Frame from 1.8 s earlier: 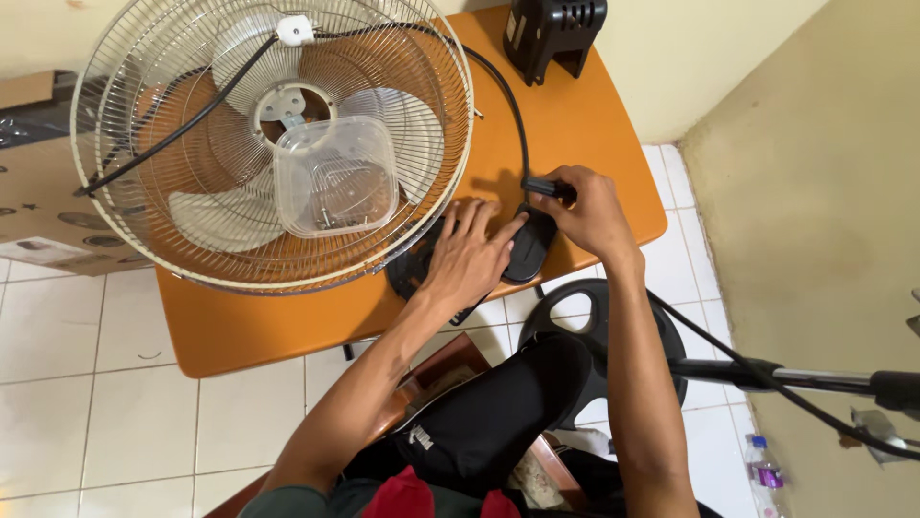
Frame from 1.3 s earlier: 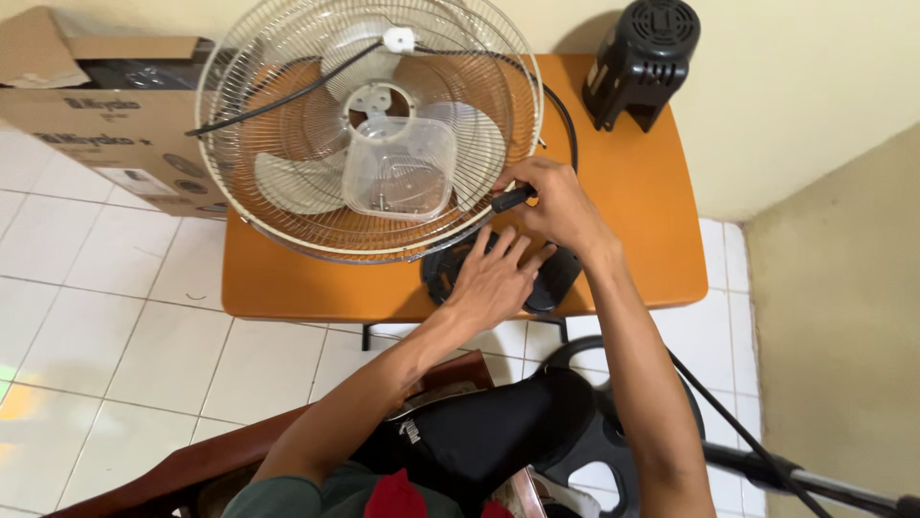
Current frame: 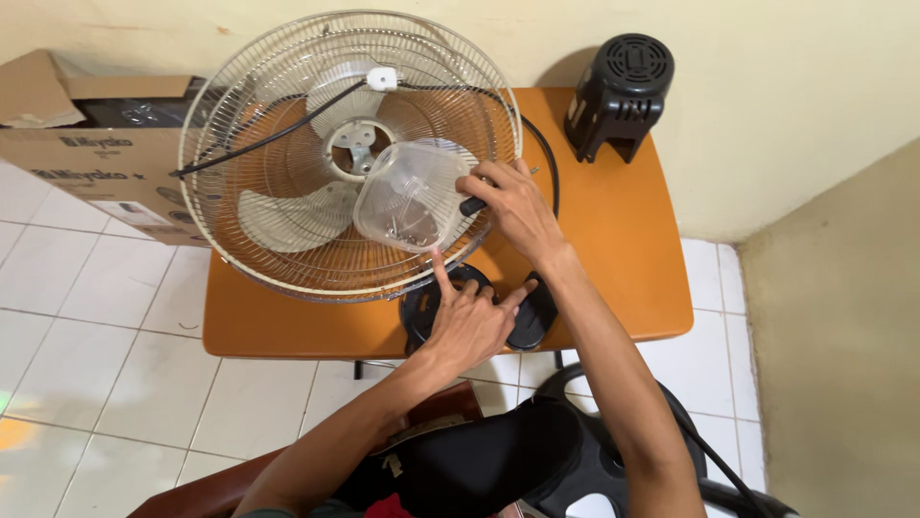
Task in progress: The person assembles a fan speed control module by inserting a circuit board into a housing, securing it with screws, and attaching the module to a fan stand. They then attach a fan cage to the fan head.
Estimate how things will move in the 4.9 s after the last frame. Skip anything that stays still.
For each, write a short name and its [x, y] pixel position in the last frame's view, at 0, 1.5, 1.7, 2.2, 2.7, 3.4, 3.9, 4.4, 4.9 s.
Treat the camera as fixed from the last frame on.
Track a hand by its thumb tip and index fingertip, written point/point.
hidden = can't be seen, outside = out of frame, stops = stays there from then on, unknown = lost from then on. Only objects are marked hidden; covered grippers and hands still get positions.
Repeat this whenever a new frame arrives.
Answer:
black-handled screwdriver: [479, 203] [697, 329] [663, 298] [673, 316] [680, 318] [673, 317] [676, 307] [657, 284] [624, 291]
clear plastic screw container: [411, 197] [634, 256] [634, 256] [632, 269] [634, 277] [630, 277] [629, 273] [634, 279] [634, 279]
left hand: [509, 313]/[531, 280] [529, 308]/[535, 280] [534, 306]/[539, 281] [535, 306]/[537, 282] [533, 308]/[535, 284] [538, 312]/[564, 278] [538, 312]/[564, 278] [538, 314]/[568, 287] [536, 311]/[570, 275]
right hand: [486, 197]/[464, 187] [684, 310]/[688, 295] [660, 297]/[652, 271] [662, 300]/[684, 298] [676, 305]/[696, 294] [666, 299]/[686, 287] [664, 291]/[686, 276] [682, 293]/[720, 243] [646, 299]/[641, 302]

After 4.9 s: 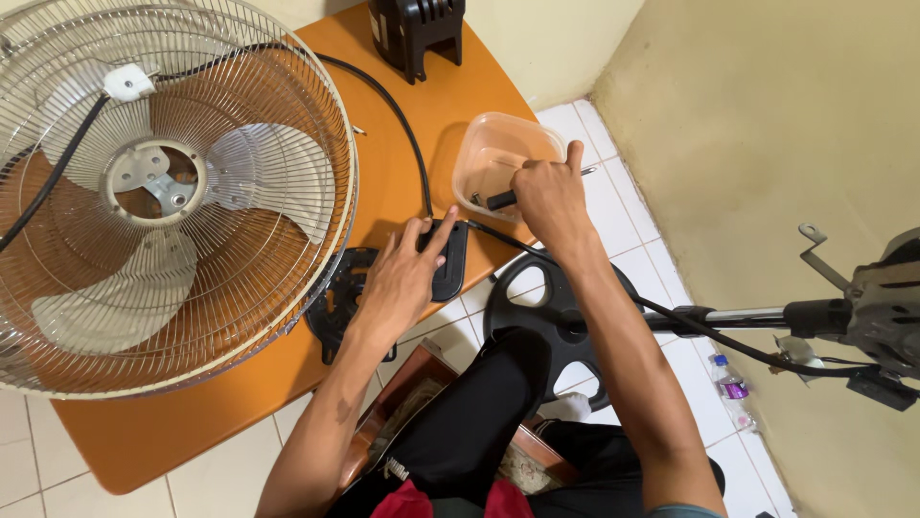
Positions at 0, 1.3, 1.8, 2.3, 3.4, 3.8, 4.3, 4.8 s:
black-handled screwdriver: [512, 197] [513, 210] [512, 205] [516, 199] [513, 204] [512, 201] [522, 180] [533, 228]
left hand: [438, 259]/[453, 209] [446, 264]/[428, 199] [447, 267]/[427, 204] [448, 261]/[433, 214] stops
right hand: [534, 196]/[531, 201] [530, 230]/[526, 221] [517, 228]/[525, 219] [529, 225]/[523, 216] [514, 225]/[522, 219] [517, 221]/[520, 217] [505, 196]/[516, 185] [517, 229]/[533, 221]

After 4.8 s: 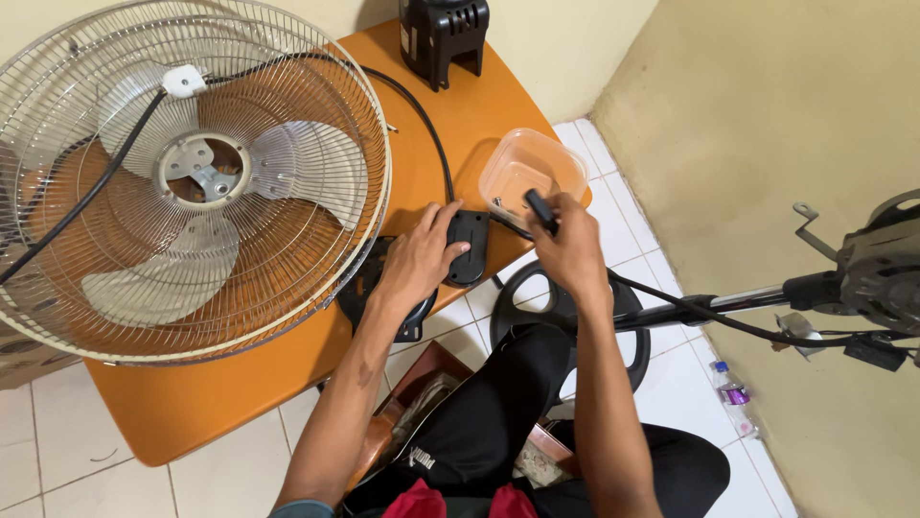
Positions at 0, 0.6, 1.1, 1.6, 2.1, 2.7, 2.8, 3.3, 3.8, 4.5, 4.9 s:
black-handled screwdriver: [546, 216] [507, 219] [502, 227] [536, 193] [498, 193] [496, 192] [493, 192] [490, 192] [486, 195] stops
left hand: [467, 245]/[454, 203] [465, 246]/[460, 207] [465, 245]/[470, 213] [466, 243]/[459, 212] [467, 246]/[465, 214] stops
right hand: [531, 215]/[545, 209] [487, 213]/[492, 202] [481, 219]/[483, 213] [534, 190]/[524, 178] [498, 194]/[499, 172] [483, 199]/[501, 167] [477, 198]/[500, 168] [485, 191]/[494, 166] [484, 191]/[475, 162] [469, 202]/[477, 166] [471, 209]/[478, 176]

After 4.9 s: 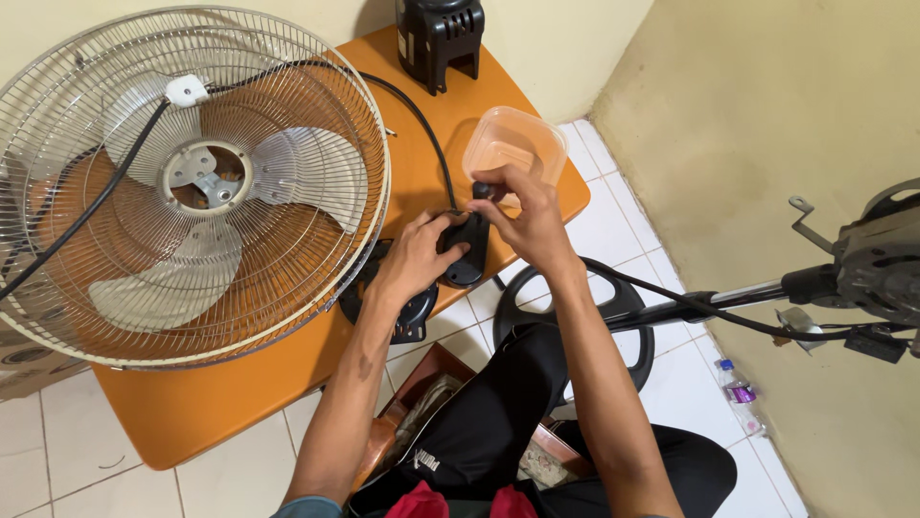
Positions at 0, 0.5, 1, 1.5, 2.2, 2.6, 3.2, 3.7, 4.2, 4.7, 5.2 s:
right hand: [469, 205]/[475, 172] [475, 198]/[478, 167] [472, 205]/[479, 184] [474, 199]/[475, 172] [482, 198]/[475, 174] [473, 206]/[477, 169] [468, 208]/[474, 175] [467, 199]/[474, 172] [483, 199]/[490, 181] [485, 206]/[489, 190] [478, 212]/[477, 193]

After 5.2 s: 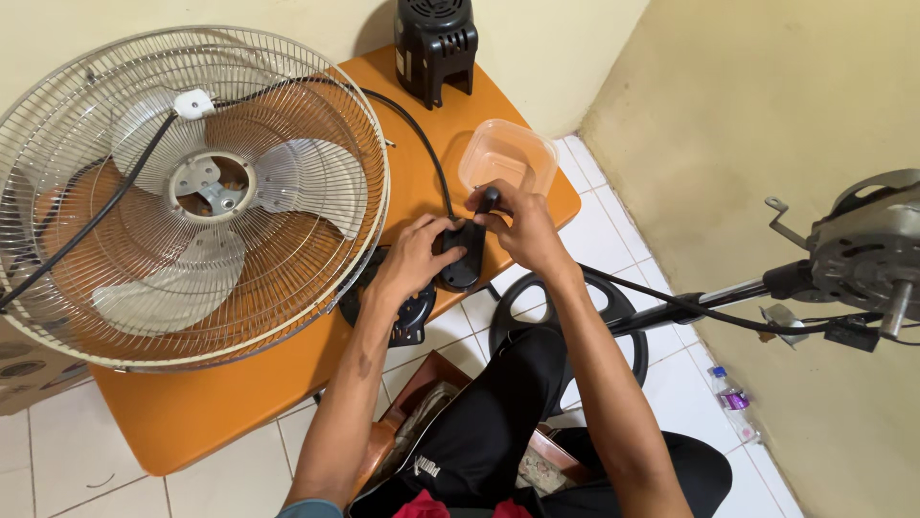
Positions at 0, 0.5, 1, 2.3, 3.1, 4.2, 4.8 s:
black-handled screwdriver: [487, 203] [489, 200] [487, 199] [518, 164] [494, 190] [498, 180] [473, 211]
left hand: [462, 253]/[456, 227] [464, 252]/[459, 225] [464, 250]/[458, 225] [463, 247]/[460, 213] [463, 249]/[453, 212] [462, 252]/[452, 213] [465, 257]/[425, 198]
right hand: [476, 218]/[474, 199] [470, 213]/[492, 197] [478, 211]/[484, 197] [512, 168]/[511, 161] [498, 206]/[494, 194] [491, 196]/[500, 187] [461, 216]/[474, 206]

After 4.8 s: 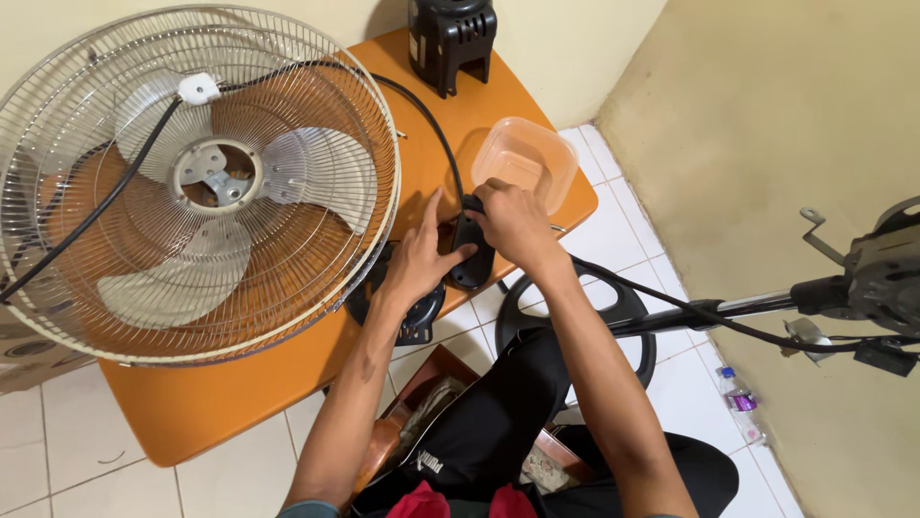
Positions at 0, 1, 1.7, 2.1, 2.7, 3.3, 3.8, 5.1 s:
black-handled screwdriver: [482, 207] [500, 172] [477, 185] [480, 187] [471, 189] [470, 185] [459, 188] [468, 188]
left hand: [472, 253]/[432, 191] [472, 246]/[456, 214] stops
right hand: [469, 212]/[482, 202] [490, 176]/[493, 150] [484, 191]/[475, 149] [459, 196]/[468, 160] [468, 196]/[466, 162] [461, 198]/[466, 148] [450, 200]/[459, 172] [454, 193]/[468, 165]

